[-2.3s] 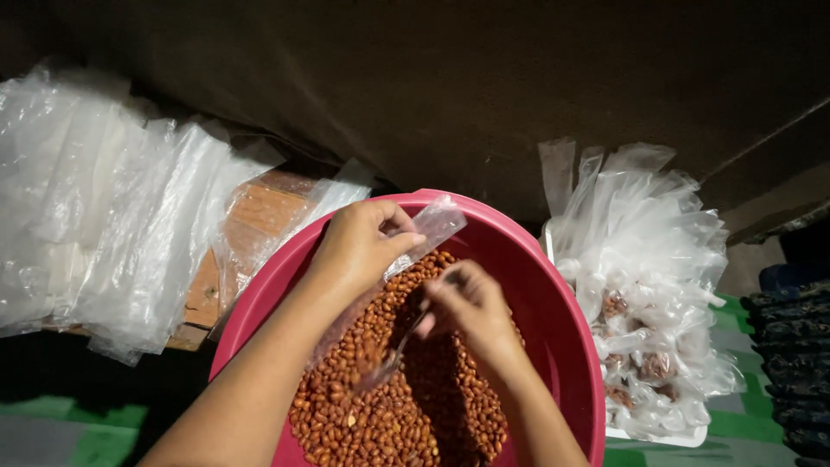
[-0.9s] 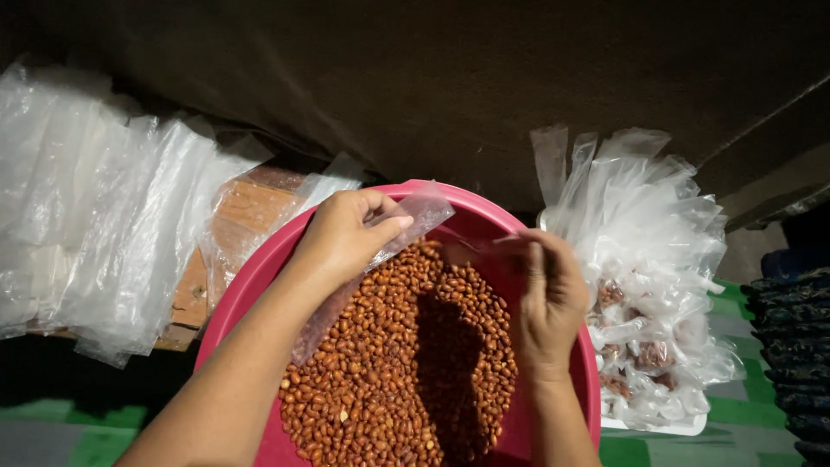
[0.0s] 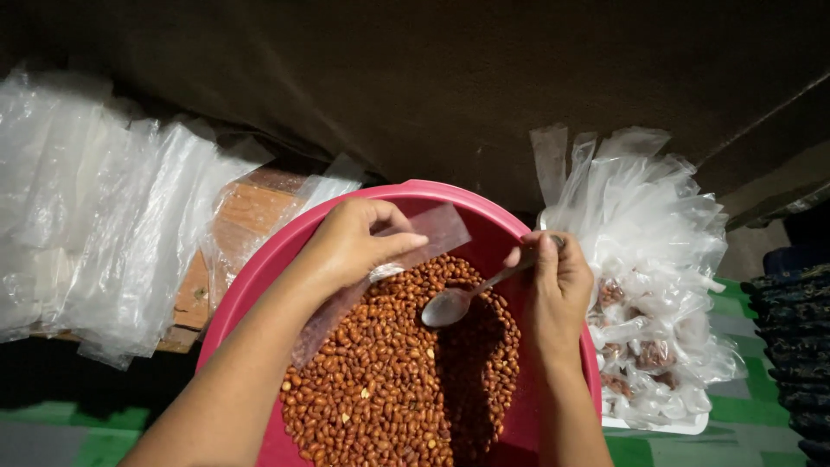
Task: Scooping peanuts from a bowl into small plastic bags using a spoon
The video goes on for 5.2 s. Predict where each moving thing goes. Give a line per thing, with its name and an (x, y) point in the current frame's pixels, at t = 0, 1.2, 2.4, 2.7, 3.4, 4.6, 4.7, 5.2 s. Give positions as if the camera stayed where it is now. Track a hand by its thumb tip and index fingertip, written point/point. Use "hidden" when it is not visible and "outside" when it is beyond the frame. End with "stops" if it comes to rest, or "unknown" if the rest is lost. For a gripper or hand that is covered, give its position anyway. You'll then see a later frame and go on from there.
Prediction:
metal spoon: (485, 285) (487, 297) (528, 269) (529, 271) (557, 263) (539, 266) (533, 268) (520, 276)
narrow clear plastic bag: (368, 279) (369, 290) (347, 355) (373, 358) (392, 355) (398, 359) (394, 359) (363, 338)
left hand: (415, 247)/(416, 235) (417, 261)/(428, 236) (401, 285)/(405, 269) (430, 288)/(430, 262) (440, 313)/(455, 275) (448, 323)/(466, 239) (451, 320)/(467, 238) (397, 267)/(411, 201)
right hand: (549, 235)/(526, 238) (567, 241)/(542, 244) (631, 234)/(605, 234) (638, 240)/(612, 240) (684, 250)/(658, 243) (666, 239)/(637, 236) (658, 238)/(627, 236) (622, 236)/(597, 237)

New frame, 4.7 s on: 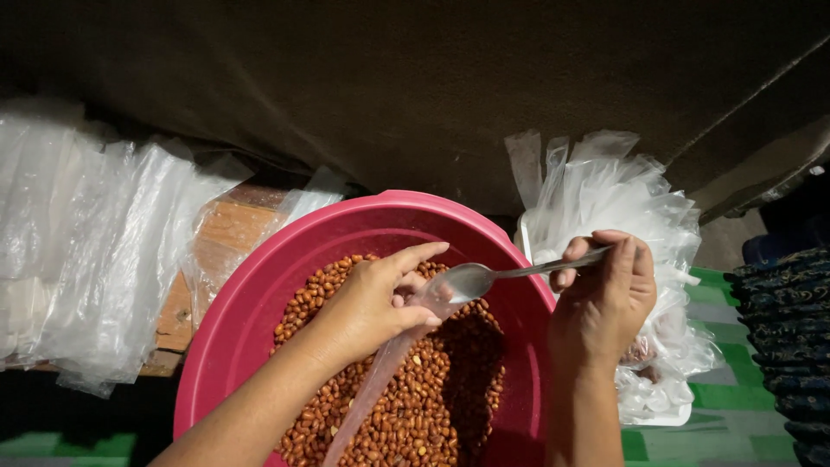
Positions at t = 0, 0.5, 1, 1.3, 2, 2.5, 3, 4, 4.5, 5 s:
metal spoon: (514, 272) (502, 281) (440, 296) (436, 306) (482, 290) (524, 270) (502, 276) (532, 283) (561, 284) (470, 337)
narrow clear plastic bag: (380, 370) (347, 350) (338, 351) (340, 362) (347, 368) (357, 382) (339, 375) (366, 364) (361, 361) (348, 359)
left hand: (435, 328)/(448, 246) (380, 278)/(391, 212) (356, 271)/(363, 210) (363, 278)/(379, 226) (380, 311)/(395, 253) (407, 337)/(422, 273) (375, 337)/(374, 328) (399, 309)/(407, 301) (394, 299)/(413, 293) (372, 298)/(403, 287)
right hand: (631, 239)/(602, 238) (598, 238)/(575, 239) (499, 249)/(479, 250) (487, 253)/(469, 257) (560, 248)/(539, 249) (641, 246)/(615, 240) (605, 248)/(581, 246) (668, 248)/(634, 252) (721, 271)/(680, 270) (534, 304)/(514, 303)

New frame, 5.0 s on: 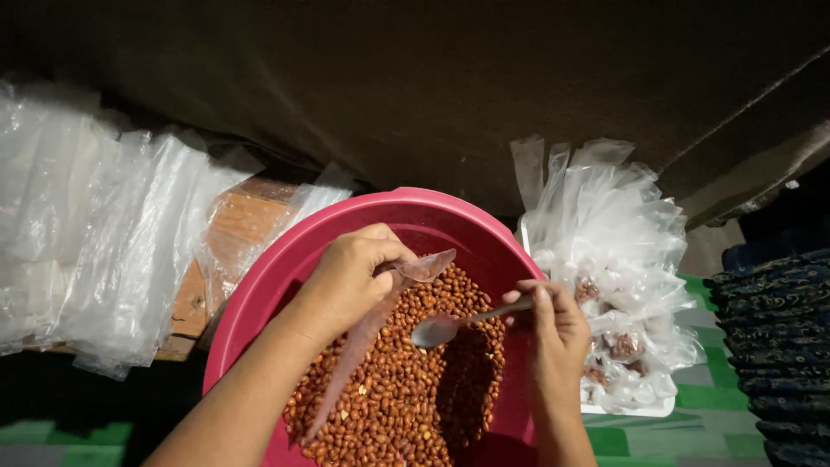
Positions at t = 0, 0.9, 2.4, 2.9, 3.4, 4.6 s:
metal spoon: (477, 318) (556, 296) (486, 278) (471, 291) (446, 310) (513, 243)
left hand: (387, 278)/(417, 268) (390, 290)/(421, 288) (404, 257)/(404, 241) (404, 259)/(404, 244) (398, 261)/(404, 246) (398, 273)/(413, 264)
right hand: (538, 287)/(519, 287) (672, 271)/(644, 271) (549, 250)/(529, 248) (535, 253)/(514, 257) (504, 261)/(488, 264) (623, 197)/(598, 201)

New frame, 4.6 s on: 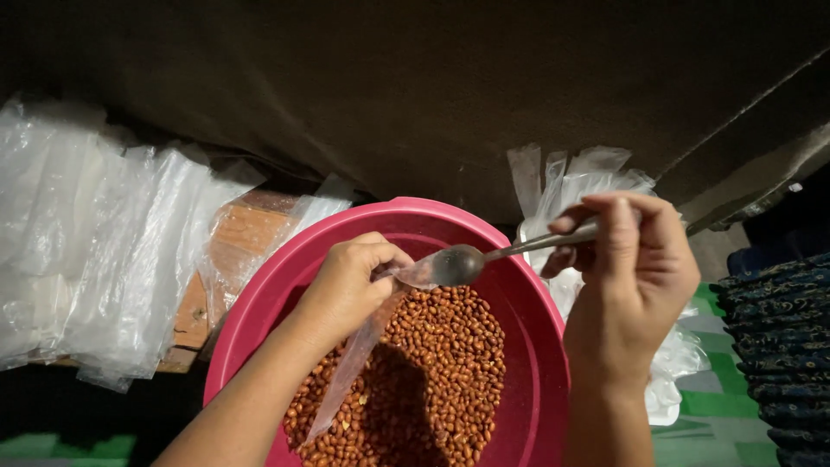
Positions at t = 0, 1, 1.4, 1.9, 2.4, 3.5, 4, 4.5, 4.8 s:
metal spoon: (512, 250) (487, 305) stops
narrow clear plastic bag: (363, 340) (374, 338) (422, 299) (448, 264) (432, 286) (415, 313) (406, 263) (417, 278) (408, 263)
left hand: (400, 282)/(416, 273) (416, 293)/(427, 279) (436, 314)/(446, 269) (429, 280)/(434, 295) (443, 290)/(422, 309) (412, 275)/(419, 274) (402, 250)/(410, 246) (418, 275)/(424, 272) (402, 263)/(401, 260)
right hand: (619, 204)/(595, 208) (445, 272)/(455, 238) (452, 254)/(455, 256) (553, 208)/(537, 199) (488, 246)/(472, 258) (430, 269)/(422, 278) (398, 304)/(398, 312) (435, 272)/(428, 268) (411, 304)/(404, 260)

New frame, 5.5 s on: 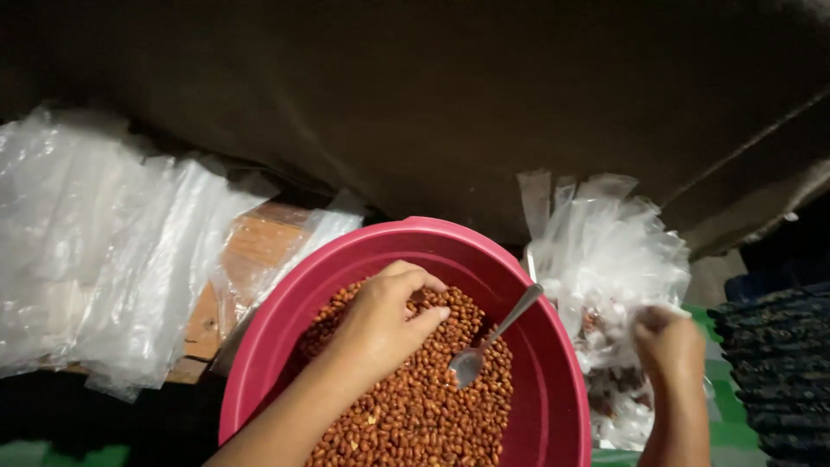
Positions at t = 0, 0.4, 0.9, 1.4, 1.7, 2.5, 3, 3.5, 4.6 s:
metal spoon: (493, 336) (498, 329) (445, 337) (443, 346) (431, 313) (395, 363) (402, 373) (427, 352) (484, 344)
narrow clear plastic bag: hidden hidden hidden (108, 185) (120, 166) (326, 308) (436, 295) (427, 267) (415, 245)
left hand: (445, 312)/(444, 295) (447, 293)/(447, 274) (102, 195)/(88, 173) (86, 184)/(84, 185) (108, 165)/(97, 175) (390, 273)/(378, 280) (452, 224)/(451, 231) (448, 235)/(469, 232) (395, 204)/(412, 219)
right hand: (647, 321)/(645, 324) (553, 289)/(546, 276) (507, 310)/(503, 300) (429, 320)/(433, 285) (428, 320)/(429, 292) (408, 323)/(410, 331) (427, 321)/(413, 313) (439, 302)/(449, 307) (498, 266)/(489, 265)

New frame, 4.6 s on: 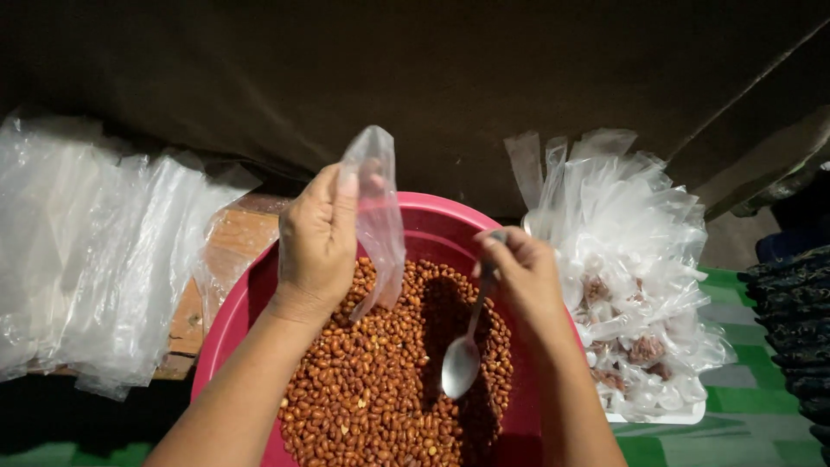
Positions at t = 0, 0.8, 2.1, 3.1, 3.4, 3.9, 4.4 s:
metal spoon: (473, 320) (444, 306) (535, 259) (540, 262) (536, 261) (533, 264) (553, 261)
narrow clear plastic bag: (380, 221) (396, 279) (352, 323) (360, 333) (360, 332) (362, 331) (368, 331)
left hand: (352, 178)/(375, 193) (404, 225)/(401, 203) (407, 309)/(413, 288) (414, 324)/(441, 280) (419, 318)/(445, 279) (421, 314)/(447, 277) (424, 314)/(449, 262)
right hand: (484, 239)/(476, 239) (469, 246)/(462, 248) (622, 224)/(606, 225) (632, 228)/(615, 229) (629, 226)/(613, 229) (623, 227)/(606, 228) (650, 234)/(632, 232)

